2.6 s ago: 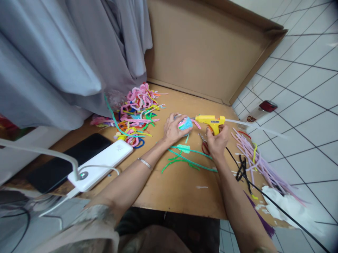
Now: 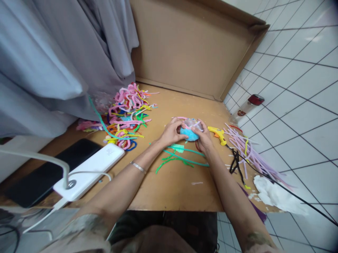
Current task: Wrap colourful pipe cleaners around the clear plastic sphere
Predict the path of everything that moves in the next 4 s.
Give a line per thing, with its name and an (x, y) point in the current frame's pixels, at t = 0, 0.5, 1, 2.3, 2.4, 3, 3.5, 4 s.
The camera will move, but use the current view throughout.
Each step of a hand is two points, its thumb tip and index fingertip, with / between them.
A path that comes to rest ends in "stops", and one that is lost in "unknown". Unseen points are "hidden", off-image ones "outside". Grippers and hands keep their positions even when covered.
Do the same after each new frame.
left hand: (188, 137)/(185, 128) (184, 129)/(184, 130) (184, 128)/(183, 129) (190, 140)/(188, 118) (190, 140)/(188, 118) (190, 140)/(188, 118) (186, 132)/(188, 119) (186, 129)/(187, 119)

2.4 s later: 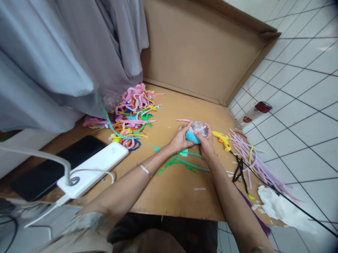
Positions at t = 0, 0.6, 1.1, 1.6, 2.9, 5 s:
left hand: (194, 144)/(193, 121) (194, 144)/(193, 122) (190, 135)/(193, 123) (190, 133)/(193, 122) (189, 133)/(192, 122) (185, 129)/(188, 122)

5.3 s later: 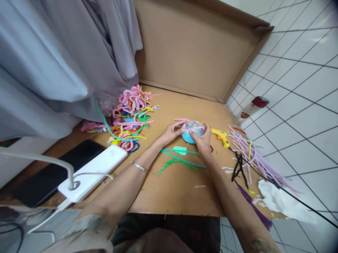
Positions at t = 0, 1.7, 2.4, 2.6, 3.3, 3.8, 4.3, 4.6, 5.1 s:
left hand: (188, 130)/(190, 122) (183, 130)/(184, 119) (180, 128)/(182, 121) stops
right hand: (190, 130)/(203, 123) (205, 126)/(203, 122) (193, 134)/(197, 128) (190, 135)/(197, 129) (187, 136)/(197, 126) (188, 136)/(198, 127) (187, 135)/(198, 127) (186, 135)/(198, 126) (199, 128)/(197, 126)

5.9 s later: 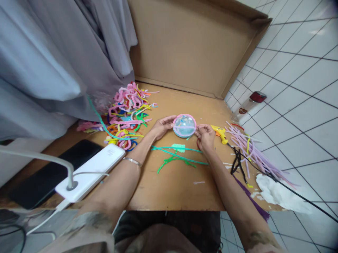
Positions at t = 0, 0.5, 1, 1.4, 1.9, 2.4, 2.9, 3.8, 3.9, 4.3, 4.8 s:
left hand: (176, 126)/(177, 118) (181, 127)/(181, 116) (185, 130)/(186, 118) (184, 128)/(187, 118) (185, 131)/(186, 117) (179, 125)/(183, 117) (177, 127)/(181, 116) (176, 126)/(178, 113) (177, 125)/(179, 114) (180, 125)/(182, 114) (183, 127)/(183, 116)
right hand: (198, 126)/(199, 127) (185, 129)/(197, 118) (184, 130)/(197, 119) (184, 130)/(197, 119) (184, 130)/(197, 119) (197, 124)/(194, 119) (195, 127)/(196, 120) (192, 129)/(194, 125) (193, 129)/(194, 124) (187, 131)/(195, 121) unknown

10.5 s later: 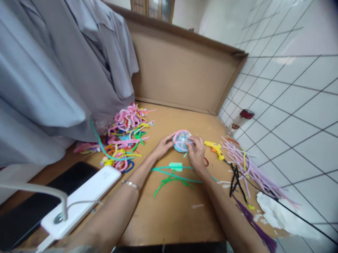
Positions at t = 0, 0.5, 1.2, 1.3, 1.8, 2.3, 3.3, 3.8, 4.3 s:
right hand: (187, 141)/(187, 139) (191, 141)/(192, 135) (186, 149)/(178, 137) (187, 149)/(177, 138) (188, 149)/(179, 136) (184, 146)/(187, 132) (189, 146)/(197, 133) (199, 143)/(205, 133) (201, 139)/(196, 142)

